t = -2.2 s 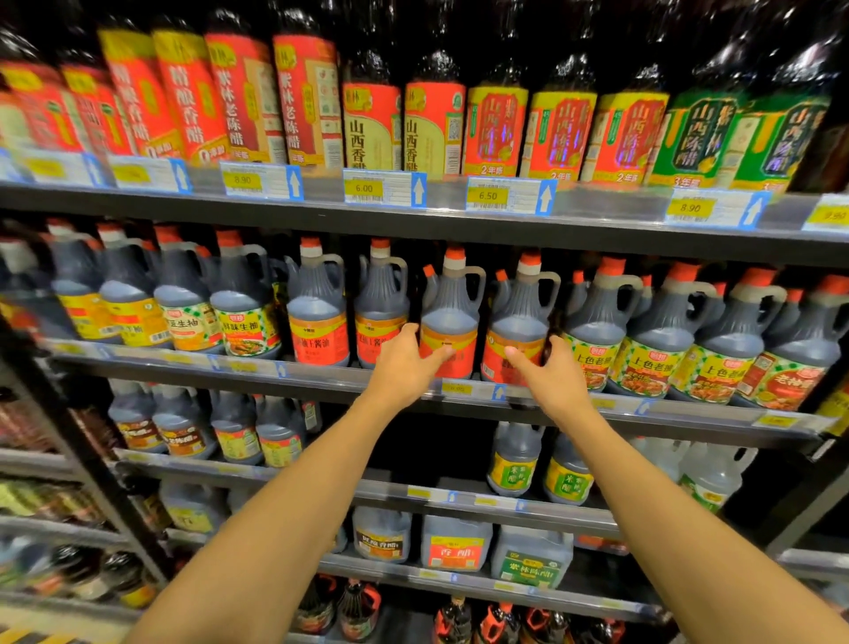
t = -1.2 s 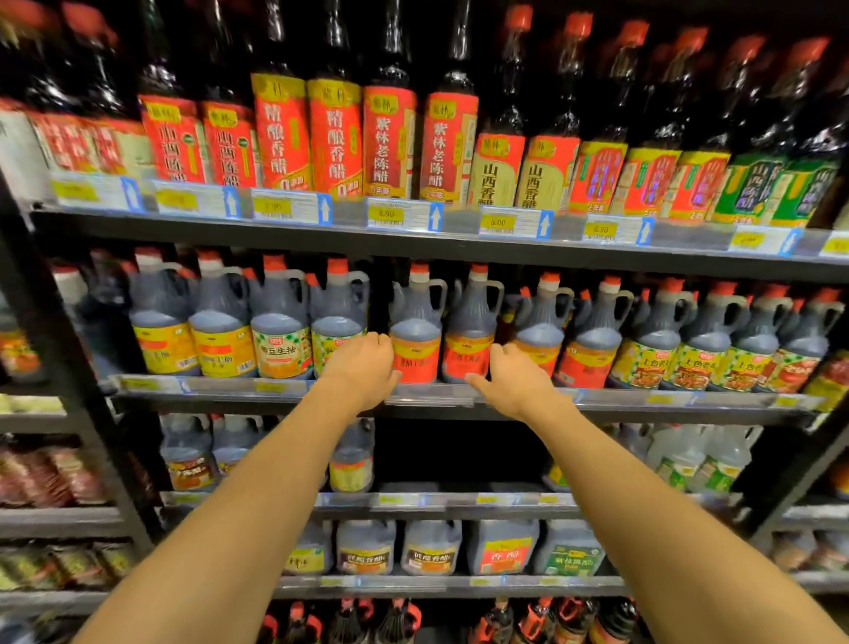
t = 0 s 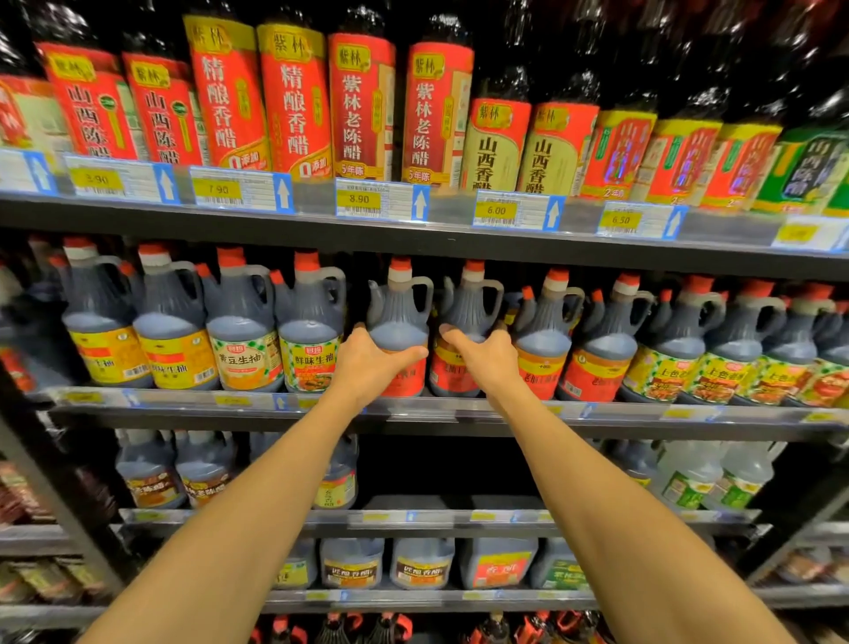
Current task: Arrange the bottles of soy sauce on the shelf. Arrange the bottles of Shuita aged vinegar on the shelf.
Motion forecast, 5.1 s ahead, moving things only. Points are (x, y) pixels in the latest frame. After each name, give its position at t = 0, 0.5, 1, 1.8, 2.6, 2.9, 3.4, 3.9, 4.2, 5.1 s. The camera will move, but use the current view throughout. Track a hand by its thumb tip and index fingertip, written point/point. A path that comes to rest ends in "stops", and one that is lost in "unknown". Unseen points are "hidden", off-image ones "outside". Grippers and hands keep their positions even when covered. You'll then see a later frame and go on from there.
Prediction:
left hand: (425, 345)/(376, 332) (422, 347)/(374, 332) (425, 366)/(378, 350) (425, 367)/(377, 351) (382, 448)/(368, 384) (332, 521)/(309, 441) outside outside outside outside
right hand: (443, 322)/(478, 331) (445, 329)/(492, 333) (435, 347)/(482, 338) (436, 348)/(481, 341) (442, 442)/(482, 389) (415, 532)/(457, 450) outside/(143, 556) outside outside outside/(32, 337)

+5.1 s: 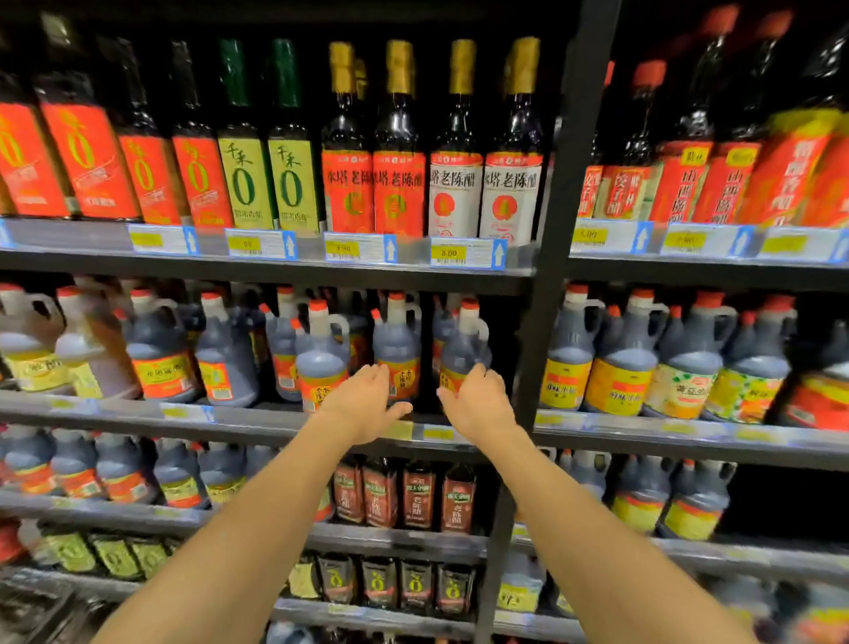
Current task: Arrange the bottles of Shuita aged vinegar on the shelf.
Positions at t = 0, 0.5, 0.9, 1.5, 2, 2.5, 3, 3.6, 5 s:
dark aged vinegar jug with orange label: (395, 349) (396, 349) (399, 348) (404, 354) (400, 364) stops
dark aged vinegar jug with orange label: (463, 356) (466, 362) (466, 358) (463, 362) (461, 369) (458, 370) stops
left hand: (408, 402)/(382, 371) (406, 352)/(371, 338) (424, 348)/(379, 341) (417, 357)/(389, 342) (416, 367)/(378, 350) (415, 371)/(378, 357) (413, 364)/(380, 356) (413, 366)/(378, 360) (391, 412)/(376, 380)
right hand: (442, 387)/(483, 366) (446, 353)/(494, 347) (438, 358)/(495, 344) (437, 371)/(484, 348) (440, 379)/(477, 354) (437, 376)/(479, 354) (439, 360)/(481, 358) (435, 361)/(487, 360) (436, 390)/(475, 384)

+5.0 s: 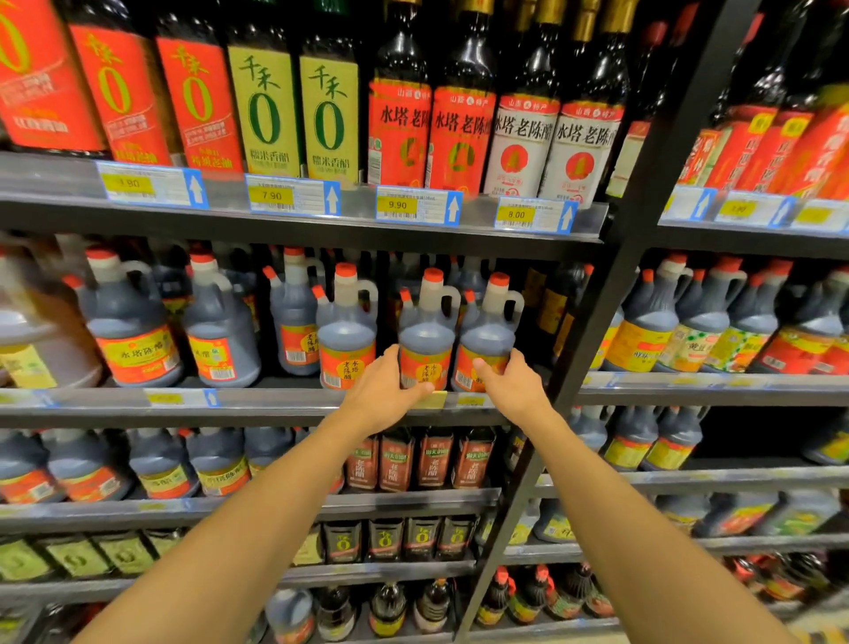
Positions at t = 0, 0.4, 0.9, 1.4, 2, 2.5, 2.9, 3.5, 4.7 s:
dark aged vinegar jug with orange label: (297, 317) (297, 317) (297, 317) (297, 317) (296, 314) (302, 313) (300, 323) (294, 332) (282, 329)
left hand: (434, 384)/(406, 350) (365, 461)/(346, 395) (256, 493)/(232, 415) (263, 413)/(249, 356) (300, 312)/(268, 310) (315, 296)/(284, 307) (308, 307)/(284, 311) (303, 320)/(281, 332) (301, 321)/(274, 329)
right hand: (475, 358)/(505, 349) (447, 441)/(479, 409) (349, 474)/(387, 424) (324, 397)/(358, 362) (335, 328)/(379, 333) (333, 329)/(378, 332) (329, 328)/(370, 336) (329, 327)/(374, 333) (324, 328)/(379, 327)

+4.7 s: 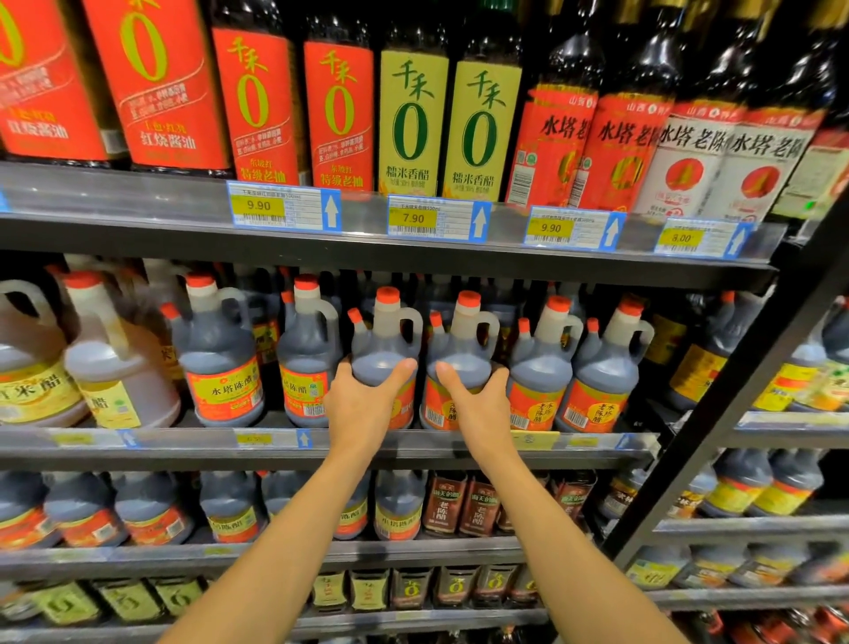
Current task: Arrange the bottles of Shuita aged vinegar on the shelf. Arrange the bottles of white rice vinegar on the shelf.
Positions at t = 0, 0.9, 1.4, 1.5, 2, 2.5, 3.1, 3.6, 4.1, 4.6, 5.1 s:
left hand: (411, 356)/(368, 361) (410, 361)/(372, 365) (410, 361)/(373, 366) (411, 361)/(375, 366) (397, 395)/(375, 383) (348, 489)/(327, 424) (235, 523)/(211, 441) (211, 429)/(196, 386) (230, 340)/(199, 360) (240, 338)/(213, 360) (234, 345)/(208, 357)
right hand: (439, 364)/(480, 359) (440, 365)/(479, 357) (443, 365)/(488, 354) (442, 365)/(490, 353) (444, 389)/(487, 372) (429, 483)/(469, 427) (318, 510)/(361, 425) (260, 411)/(328, 359) (291, 346)/(360, 358) (298, 333)/(353, 345) (291, 342)/(349, 354)

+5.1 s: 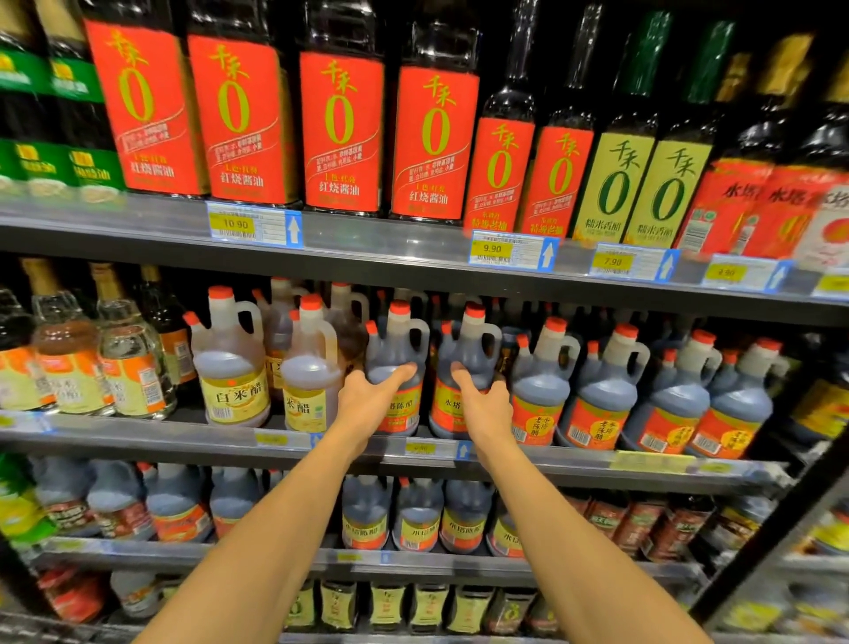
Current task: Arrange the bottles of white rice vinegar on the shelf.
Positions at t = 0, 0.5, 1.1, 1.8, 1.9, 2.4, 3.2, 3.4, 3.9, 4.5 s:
left hand: (408, 363)/(366, 373) (412, 366)/(372, 374) (412, 369)/(373, 373) (413, 371)/(375, 376) (413, 371)/(376, 378) (409, 450)/(389, 417) (241, 621)/(221, 507) (215, 594)/(200, 491) (195, 484)/(200, 407) (238, 354)/(195, 351)
right hand: (456, 362)/(488, 376) (459, 372)/(494, 374) (455, 373)/(485, 378) (455, 373)/(494, 379) (453, 375)/(492, 380) (425, 447)/(467, 420) (331, 629)/(389, 513) (304, 596)/(364, 495) (261, 475)/(329, 424) (287, 362)/(341, 369)

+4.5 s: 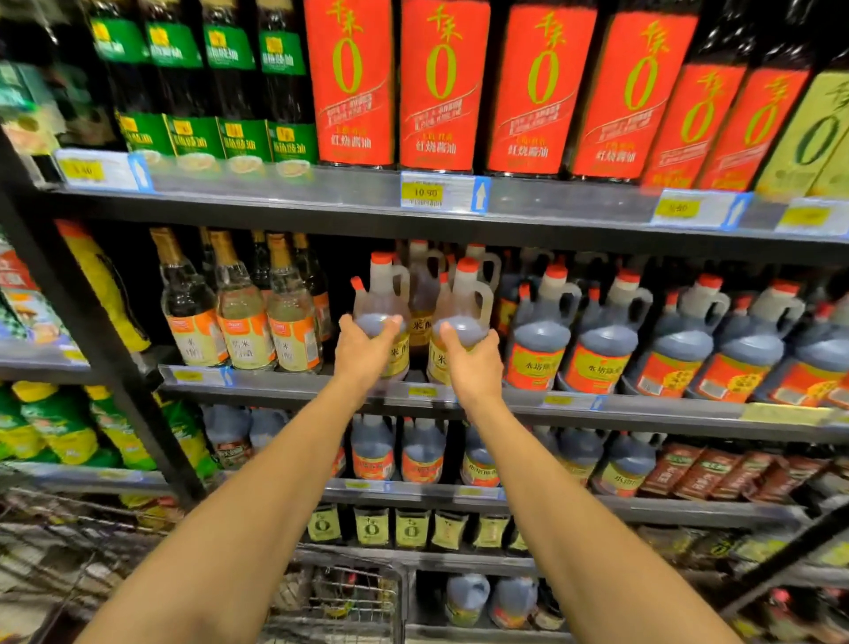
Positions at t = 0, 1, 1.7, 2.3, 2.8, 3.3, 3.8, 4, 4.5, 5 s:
white rice vinegar jug with yellow label: (381, 321) (387, 321) (398, 319) (405, 321) stops
left hand: (396, 315)/(345, 312) (408, 320)/(372, 320) (421, 322)/(383, 323) (428, 323)/(397, 322) stops

